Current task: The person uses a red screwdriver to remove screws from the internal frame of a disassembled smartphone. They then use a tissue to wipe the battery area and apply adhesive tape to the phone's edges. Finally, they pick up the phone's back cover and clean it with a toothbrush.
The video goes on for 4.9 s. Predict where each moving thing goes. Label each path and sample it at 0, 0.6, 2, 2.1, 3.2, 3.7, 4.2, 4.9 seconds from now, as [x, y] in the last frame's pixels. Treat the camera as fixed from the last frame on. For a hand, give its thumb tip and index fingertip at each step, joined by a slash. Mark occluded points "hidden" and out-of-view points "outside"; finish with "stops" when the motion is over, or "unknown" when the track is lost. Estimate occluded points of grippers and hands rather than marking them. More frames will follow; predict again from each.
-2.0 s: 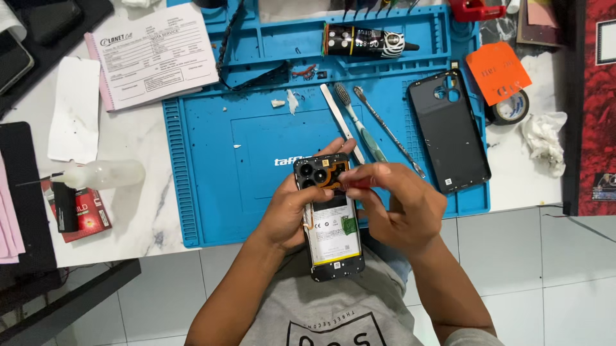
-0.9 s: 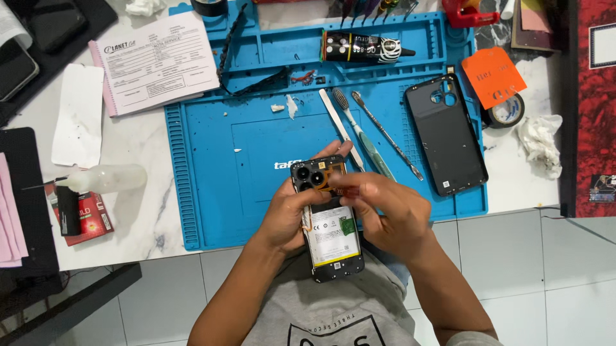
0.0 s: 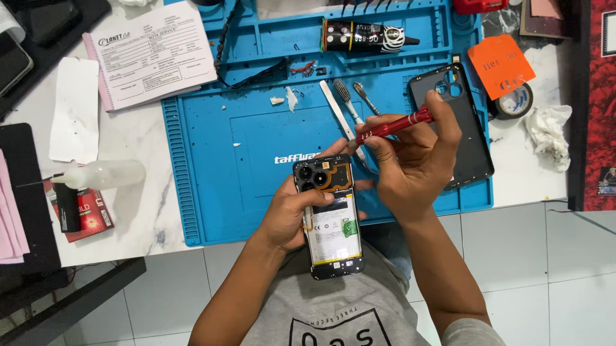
red screwdriver: [391, 128] [389, 129] [388, 165] [388, 165] [370, 167] [376, 166] [365, 172] [360, 177]
left hand: [335, 203]/[345, 146] [334, 204]/[342, 145] [334, 196]/[346, 151] stops
right hand: [372, 139]/[428, 102] [370, 142]/[428, 108] [368, 180]/[421, 149] [369, 182]/[419, 149] [357, 184]/[389, 152] [361, 184]/[407, 140] [363, 186]/[383, 155] [359, 186]/[367, 168]

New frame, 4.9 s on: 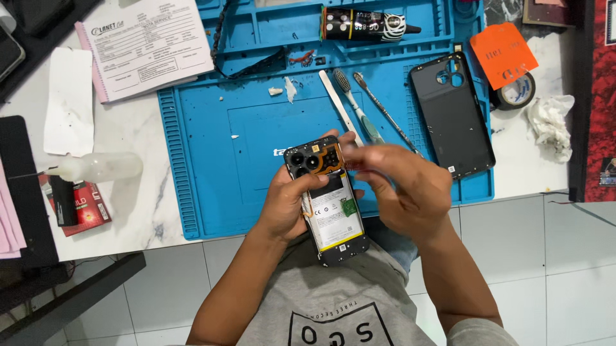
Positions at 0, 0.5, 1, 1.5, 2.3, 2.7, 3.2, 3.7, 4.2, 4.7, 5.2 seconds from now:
disassembled smartphone: [326, 202] [328, 200] [332, 201] [334, 200] [335, 215] [329, 211] [329, 212] [327, 207] stops
red screwdriver: [360, 164] [362, 165] [473, 151] [501, 113] [461, 123] [413, 127] [416, 128] [411, 140] [406, 130] [404, 131] [380, 150]
left hand: [331, 183]/[337, 133] [335, 185]/[340, 133] [339, 183]/[346, 140] [340, 183]/[342, 135] [345, 204]/[360, 148] [336, 198]/[345, 135] [337, 201]/[351, 139] [335, 195]/[342, 135] [335, 196]/[346, 137] [336, 196]/[347, 137] [340, 195]/[346, 136]
right hand: [358, 174]/[367, 155] [367, 171]/[375, 159] [452, 153]/[539, 147] [479, 119]/[551, 91] [447, 127]/[520, 94] [407, 135]/[466, 103] [406, 134]/[467, 107] [402, 150]/[467, 112] [401, 136]/[458, 101] [395, 137]/[454, 103] [368, 157]/[425, 135]

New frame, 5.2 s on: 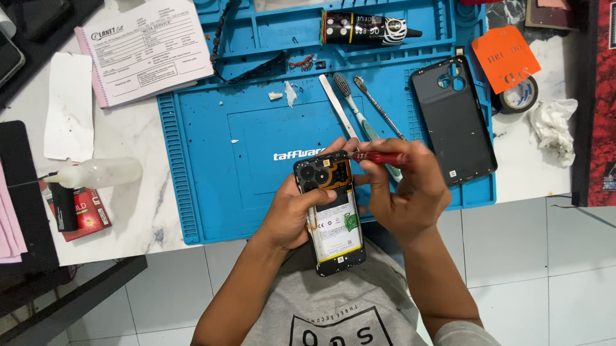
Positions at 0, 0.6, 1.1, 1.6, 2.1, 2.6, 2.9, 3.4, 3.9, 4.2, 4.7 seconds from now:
red screwdriver: [380, 158] [373, 157] [367, 159] [367, 158] [363, 159] [363, 164] [401, 149] [405, 139] [399, 130] [396, 114] [399, 116]
right hand: [369, 165]/[426, 144] [366, 165]/[399, 172] [354, 179]/[400, 174] [356, 179]/[386, 155] [385, 163]/[380, 155] [375, 163]/[377, 171] [420, 154]/[418, 163] [406, 142]/[450, 119] [401, 134]/[437, 110] [387, 122]/[429, 73] [376, 129]/[449, 73]

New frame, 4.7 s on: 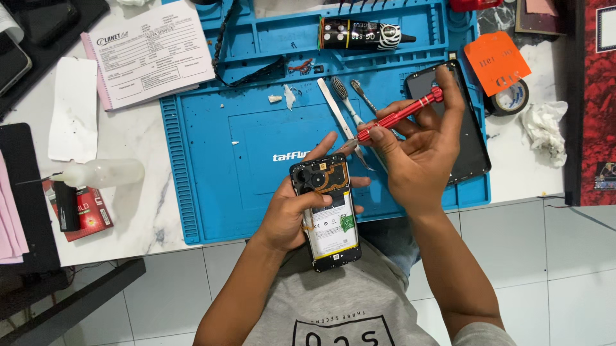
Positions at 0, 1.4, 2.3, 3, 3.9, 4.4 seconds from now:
red screwdriver: [395, 117] [325, 170] [335, 169] [339, 164] [334, 167] [331, 165]
left hand: [334, 206]/[335, 138] [333, 206]/[336, 169] [338, 204]/[341, 175] [334, 197]/[332, 153] [338, 207]/[333, 186] [347, 202]/[345, 163]
right hand: [373, 130]/[441, 76] [312, 182]/[337, 147] [323, 177]/[336, 148] [315, 174]/[344, 152] [319, 176]/[331, 146] [328, 170]/[341, 148]

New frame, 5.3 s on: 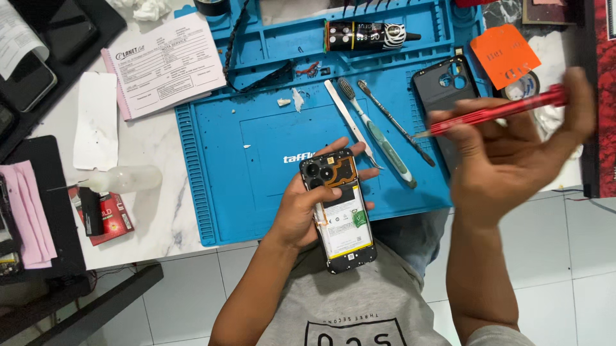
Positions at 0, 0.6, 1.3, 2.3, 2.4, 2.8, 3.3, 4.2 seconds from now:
red screwdriver: [493, 113] [525, 122] [503, 114] [414, 123] [412, 123] [408, 123] stops
left hand: [343, 197]/[349, 144] [286, 159]/[343, 142] [297, 160]/[341, 140] [294, 179]/[356, 145] [288, 177]/[352, 143] [292, 177]/[355, 145] [294, 180]/[355, 147] [296, 182]/[355, 146]
right hand: [454, 115]/[574, 82] [495, 122]/[597, 107] [478, 117]/[555, 93] [401, 132]/[455, 90] [399, 132]/[454, 91] [395, 132]/[449, 92] stops

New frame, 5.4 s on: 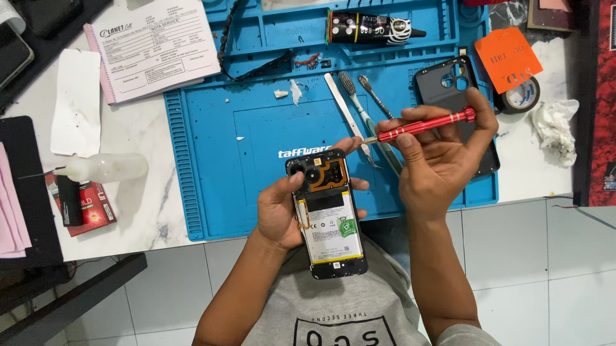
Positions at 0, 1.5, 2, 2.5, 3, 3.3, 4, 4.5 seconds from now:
red screwdriver: [422, 127] [403, 135] [368, 151] [347, 159] [347, 162] [347, 162] [346, 169] [334, 183]
left hand: [300, 182]/[353, 146] [291, 156]/[347, 141] [294, 153]/[347, 143] [292, 150]/[343, 143] stops
right hand: [402, 135]/[471, 98] [392, 143]/[437, 100] [354, 163]/[394, 115] [332, 169]/[370, 121] [331, 171]/[374, 125] [328, 172]/[372, 127] [327, 178]/[374, 135] [321, 191]/[352, 163]

